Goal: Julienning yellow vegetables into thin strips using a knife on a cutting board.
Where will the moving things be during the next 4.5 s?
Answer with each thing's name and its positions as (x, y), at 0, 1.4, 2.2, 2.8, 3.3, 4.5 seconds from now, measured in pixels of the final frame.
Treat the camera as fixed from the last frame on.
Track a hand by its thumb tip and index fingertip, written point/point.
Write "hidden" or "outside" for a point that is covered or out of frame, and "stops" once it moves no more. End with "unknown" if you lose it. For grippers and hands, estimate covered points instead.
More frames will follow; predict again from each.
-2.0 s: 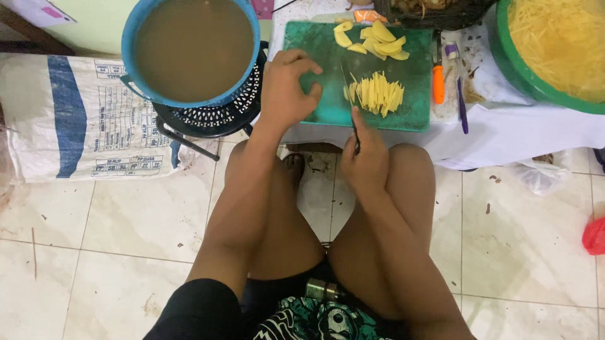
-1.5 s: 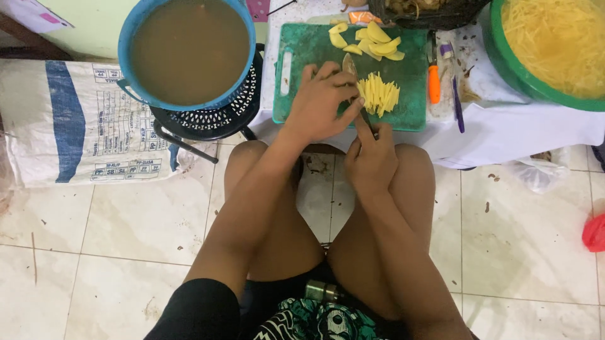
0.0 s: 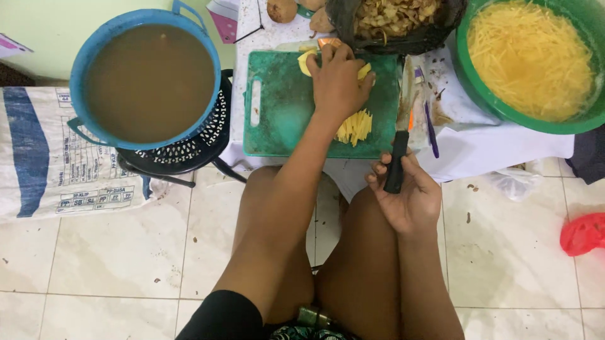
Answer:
black-handled kitchen knife: (402, 127) (367, 116) (318, 142) (307, 142) (307, 138) (308, 134)
yellow potato slice: hidden (314, 87) (297, 126) hidden hidden hidden
left hand: (370, 72)/(359, 66) (306, 99)/(326, 86) (291, 125)/(292, 124) (295, 131)/(296, 128) (297, 130)/(297, 126) (299, 128)/(298, 124)
right hand: (408, 161)/(397, 142) (369, 151)/(364, 138) (326, 171)/(329, 140) (315, 172)/(311, 144) (315, 172)/(310, 145) (315, 169)/(312, 140)

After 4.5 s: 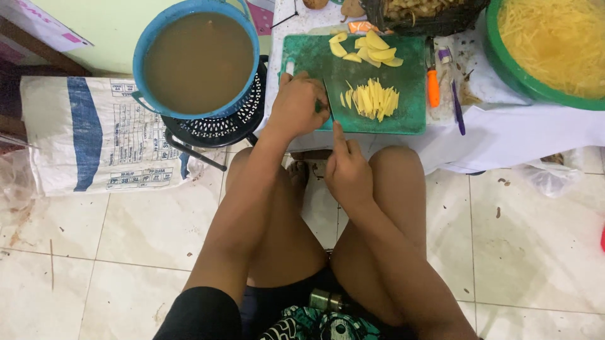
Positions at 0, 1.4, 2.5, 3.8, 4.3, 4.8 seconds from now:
black-handled kitchen knife: (333, 116) (332, 117) (333, 119) (388, 106) (424, 102) (415, 100)
left hand: (325, 114)/(323, 110) (317, 112)/(316, 108) (302, 98)/(304, 99) (361, 61)/(371, 55) (388, 66)/(384, 56) (382, 51)/(381, 50)
right hand: (338, 151)/(336, 121) (338, 150)/(334, 122) (344, 147)/(338, 120) (384, 143)/(397, 114) (414, 134)/(431, 107) (408, 132)/(424, 106)

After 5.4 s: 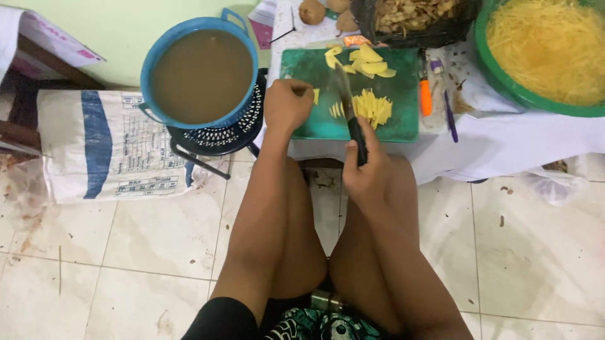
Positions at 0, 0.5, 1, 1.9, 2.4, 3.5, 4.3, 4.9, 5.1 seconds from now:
black-handled kitchen knife: (351, 113) (332, 128) (337, 125) (326, 130) (323, 122) (322, 119) (321, 126) (327, 123) (322, 128)
yellow potato slice: (315, 95) (317, 117) (320, 121) (322, 123) (321, 122) (318, 115) (319, 119) (317, 118) hidden
left hand: (308, 93)/(311, 90) (311, 122)/(311, 119) (315, 122)/(318, 117) (315, 123)/(315, 116) (314, 121)/(313, 122) (310, 120)/(309, 120) stops
right hand: (357, 140)/(361, 114) (342, 154)/(341, 129) (346, 151)/(342, 124) (334, 161)/(329, 134) (329, 154)/(328, 123) (325, 152)/(328, 120) (325, 159)/(325, 129) (332, 154)/(331, 126) (329, 159)/(326, 131)

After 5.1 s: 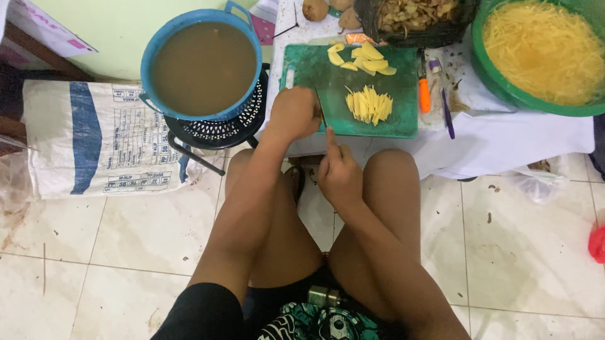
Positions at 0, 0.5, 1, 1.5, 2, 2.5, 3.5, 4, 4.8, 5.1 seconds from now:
black-handled kitchen knife: (325, 124) (325, 115) (322, 124) (323, 123) (324, 120) (324, 118) (364, 114) (372, 115) (416, 98) (416, 99)
left hand: (311, 120)/(310, 117) (315, 120)/(314, 117) (308, 118)/(304, 115) (311, 118)/(306, 117) (315, 119)/(311, 116) (305, 105)/(302, 104) (361, 112)/(362, 111) (367, 78)/(368, 83) (371, 73)/(373, 64) (370, 64)/(371, 63)
right hand: (331, 155)/(329, 127) (328, 146)/(330, 116) (328, 153)/(326, 126) (330, 154)/(328, 127) (327, 151)/(327, 121) (331, 147)/(329, 120) (370, 140)/(363, 118) (369, 141)/(378, 114) (410, 128)/(422, 107) (410, 128)/(422, 107)

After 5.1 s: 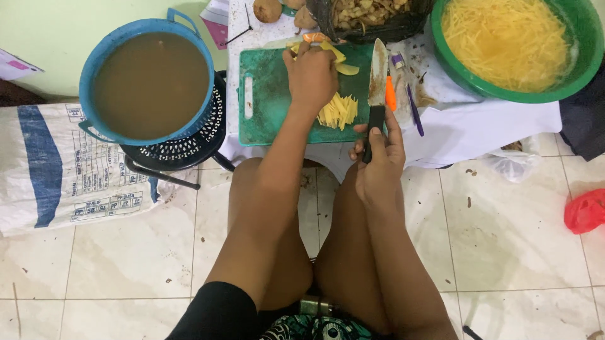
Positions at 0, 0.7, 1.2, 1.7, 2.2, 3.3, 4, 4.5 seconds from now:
black-handled kitchen knife: (377, 100) (371, 104) (370, 106) (348, 110) (315, 131) (315, 135) (306, 129) (306, 129)
yellow potato slice: hidden hidden (309, 64) (287, 64) (275, 123) (302, 103) (295, 113) (297, 117)
left hand: (329, 64)/(330, 62) (322, 64)/(319, 65) (311, 66)/(306, 65) (286, 67)/(279, 71) (265, 117)/(265, 117) (294, 105)/(292, 101) (283, 113)/(283, 112) (287, 121)/(289, 119)
right hand: (374, 132)/(384, 108) (368, 135)/(380, 109) (368, 136)/(379, 110) (350, 141)/(359, 113) (327, 157)/(322, 129) (320, 157)/(322, 132) (316, 157)/(315, 129) (315, 155)/(311, 129)

